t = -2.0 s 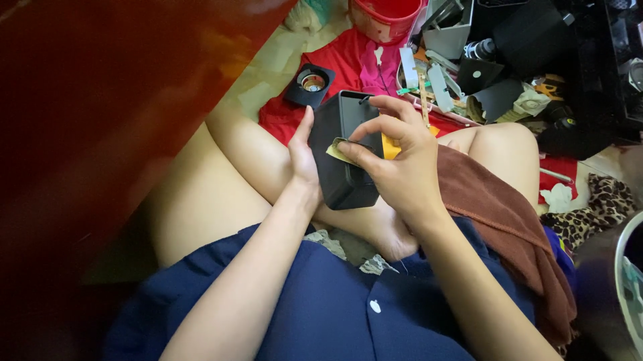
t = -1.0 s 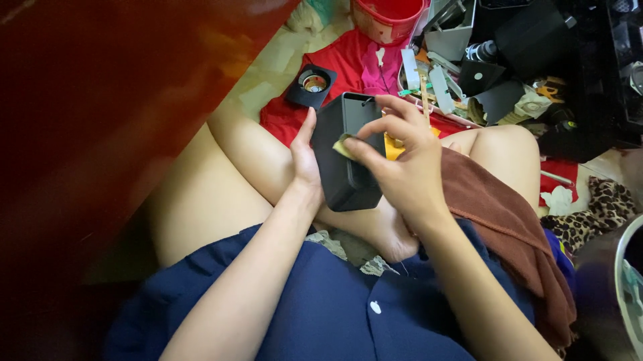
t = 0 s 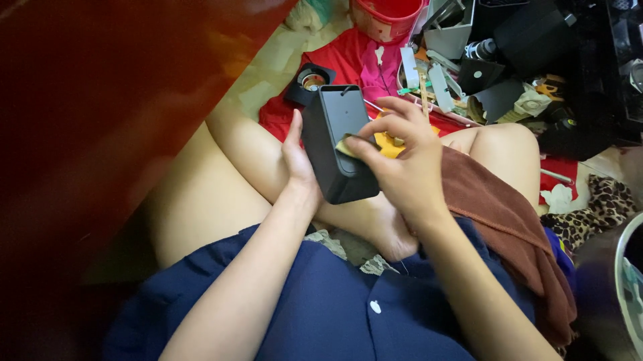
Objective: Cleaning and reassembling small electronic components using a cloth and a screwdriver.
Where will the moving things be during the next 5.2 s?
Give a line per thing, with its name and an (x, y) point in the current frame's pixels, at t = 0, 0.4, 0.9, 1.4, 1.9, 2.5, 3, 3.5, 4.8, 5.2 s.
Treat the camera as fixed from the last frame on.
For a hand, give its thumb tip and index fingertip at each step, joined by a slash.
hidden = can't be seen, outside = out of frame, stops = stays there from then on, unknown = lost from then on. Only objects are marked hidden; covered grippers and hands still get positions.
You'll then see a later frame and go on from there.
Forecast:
black plastic speaker housing: (340, 143) (338, 142) (337, 141) (336, 143) (339, 144) (337, 143) (337, 142) (337, 137) (329, 138) (327, 133)
small folded sandpaper piece: (347, 146) (353, 142) (336, 149) (339, 147) (370, 138) (355, 142) (336, 148) (378, 130) (334, 151) (359, 138)
left hand: (294, 109)/(322, 115) (293, 106)/(321, 109) (290, 106)/(320, 111) (289, 102)/(318, 110) (290, 109)/(320, 111) (290, 106)/(318, 109) (294, 94)/(335, 106) (286, 104)/(316, 106) (283, 105)/(311, 109) (275, 103)/(305, 104)
right hand: (348, 140)/(358, 134) (354, 138)/(365, 131) (338, 142)/(348, 138) (341, 142)/(351, 139) (371, 132)/(383, 129) (356, 138)/(368, 136) (338, 140)/(348, 139) (376, 128)/(386, 127) (335, 143)/(348, 142) (360, 133)/(370, 132)

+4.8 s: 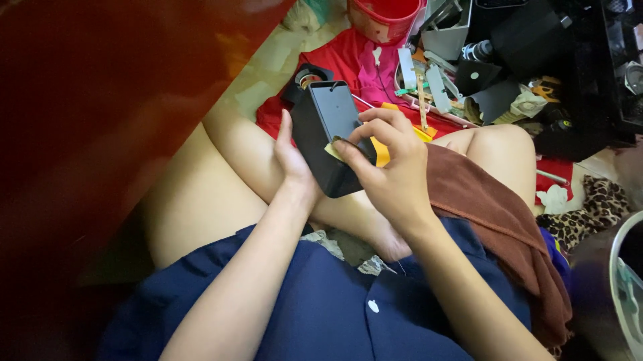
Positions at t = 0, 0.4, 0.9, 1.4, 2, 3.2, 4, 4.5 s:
black plastic speaker housing: (330, 137) (327, 132) (318, 120) (324, 122) (329, 125) (332, 126) (349, 148) (382, 143)
small folded sandpaper piece: (335, 149) (359, 137) (355, 136) (327, 145) (318, 155) (418, 123) hidden hidden
brown cloth: (499, 227) (499, 227) (499, 227) (499, 227) (499, 227) (499, 227) (450, 178) (469, 222)
left hand: (283, 103)/(312, 107) (275, 101)/(305, 102) (261, 97)/(293, 94) (280, 110)/(313, 115) (290, 114)/(321, 119) (292, 96)/(317, 99) (312, 110)/(356, 110) (343, 129)/(368, 136)
right hand: (336, 142)/(349, 140) (360, 132)/(371, 131) (353, 131)/(365, 132) (330, 139)/(343, 144) (319, 152)/(332, 152) (421, 121)/(429, 118) (456, 120)/(447, 111) (318, 182)/(317, 153)

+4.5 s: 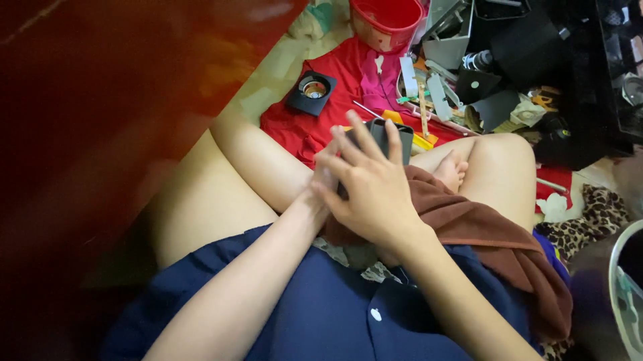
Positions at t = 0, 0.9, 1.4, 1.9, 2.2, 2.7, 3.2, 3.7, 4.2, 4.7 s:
black plastic speaker housing: (382, 148) (349, 152) (370, 192) (384, 196) (386, 198) (370, 183) (364, 176) (347, 150) (359, 158) (365, 173)
brown cloth: (467, 226) (461, 221) (468, 228) (474, 229) (438, 210) (495, 238) (479, 233) (458, 220) (453, 216) (415, 201)
left hand: (343, 135)/(368, 142) (323, 129)/(369, 129) (352, 124)/(385, 138) (387, 146)/(398, 147) (393, 165)/(400, 156) (352, 138)/(377, 146) (335, 136)/(358, 141) (315, 132)/(360, 131) (331, 130)/(359, 139) (335, 134)/(361, 140)
right hand: (319, 187)/(319, 159) (329, 187)/(355, 113) (354, 145)/(387, 113) (412, 116)/(407, 120) (414, 118)/(405, 137) (399, 122)/(398, 106) (400, 111)/(379, 105) (364, 154)/(350, 122) (351, 165)/(387, 95) (364, 166)/(377, 110)

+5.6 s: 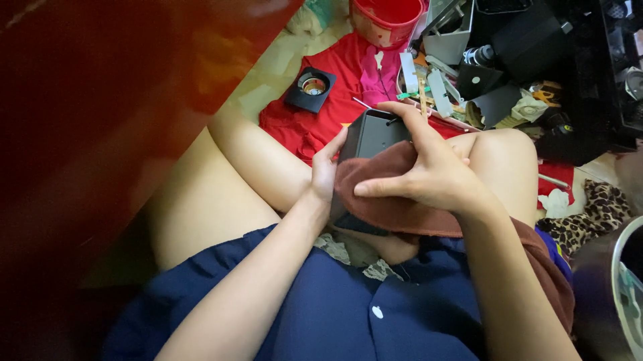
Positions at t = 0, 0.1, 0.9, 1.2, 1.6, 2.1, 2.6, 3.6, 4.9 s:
black plastic speaker housing: (370, 165) (370, 165) (372, 165) (369, 179) (370, 167) (373, 181) (368, 152) (362, 151) (386, 129)
brown cloth: (427, 209) (427, 210) (427, 212) (431, 191) (427, 210) (437, 193) (470, 220) (483, 221) (518, 244)
left hand: (342, 130)/(371, 137) (341, 131)/(369, 138) (344, 130)/(372, 136) (351, 131)/(378, 139) (345, 127)/(369, 137) (348, 125)/(382, 136) (330, 121)/(375, 125) (326, 122)/(362, 131) (333, 111)/(371, 94)
right hand: (363, 193)/(374, 109) (364, 193)/(374, 109) (376, 199)/(384, 112) (393, 137)/(391, 121) (363, 194)/(381, 113) (406, 113)/(398, 119) (335, 202)/(329, 139) (347, 130)/(392, 83) (427, 105)/(401, 109)

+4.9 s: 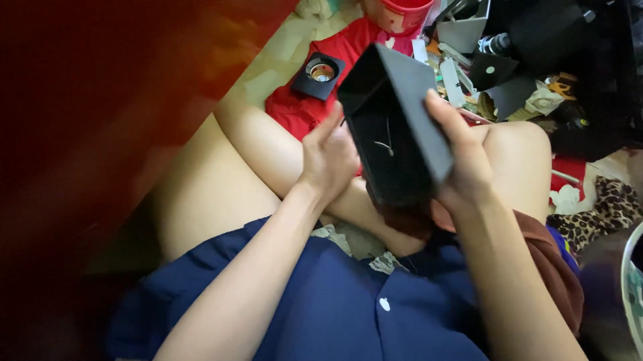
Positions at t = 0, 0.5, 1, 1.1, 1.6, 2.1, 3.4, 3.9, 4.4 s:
black plastic speaker housing: (394, 125) (357, 147) (382, 167) (381, 164) (383, 156) (385, 157) (386, 166) (394, 165) (323, 104)
brown cloth: (527, 246) (459, 210) (424, 199) (490, 231) (491, 238) (499, 240) (422, 200) (513, 244) (389, 222)
left hand: (340, 106)/(379, 89) (319, 106)/(346, 107) (365, 113)/(394, 137) (372, 108)/(388, 141) (377, 112)/(373, 142) (380, 110)/(376, 139) (392, 115)/(385, 141) (398, 120)/(386, 144) (272, 85)/(307, 81)
right hand: (437, 101)/(410, 105) (423, 175)/(450, 171) (391, 150)/(400, 152) (365, 148)/(368, 134) (369, 164)/(372, 162) (379, 172)/(377, 169) (387, 177)/(379, 165) (391, 204)/(383, 204) (375, 240)/(389, 262)

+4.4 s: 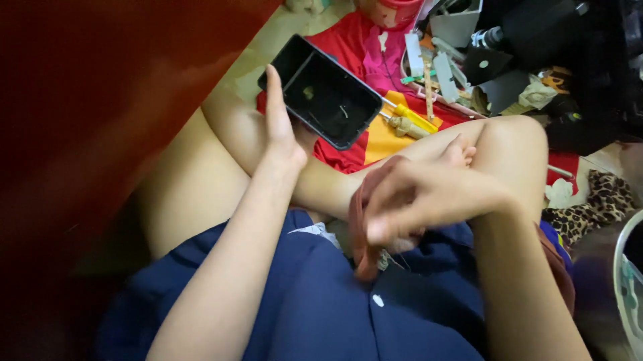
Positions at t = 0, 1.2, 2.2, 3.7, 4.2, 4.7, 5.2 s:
black plastic speaker housing: (321, 92) (545, 72) (537, 90) stops
brown cloth: (387, 216) (435, 161) stops
black panel with speaker driver: (315, 68) (315, 68) (327, 74) (360, 126) (368, 133) (360, 130) (360, 130)
yellow-handled screwdriver: (406, 112) (406, 112) (406, 112) (406, 112) (410, 116) (407, 99) (449, 99)
flat wooden stick: (429, 93) (429, 93) (429, 93) (429, 93) (426, 95) (420, 94) (412, 93)
left hand: (268, 71)/(304, 68) (344, 98)/(368, 121) (337, 98)/(305, 70) (345, 101)/(356, 140) (357, 112)/(351, 138) (336, 128)/(317, 127) (314, 137)/(303, 144)
right hand: (372, 235)/(387, 257) (535, 121)/(526, 119) (428, 135)/(430, 128) (430, 122)/(429, 118) (418, 137)/(426, 128) (416, 112)/(423, 110) (476, 81)/(457, 87)

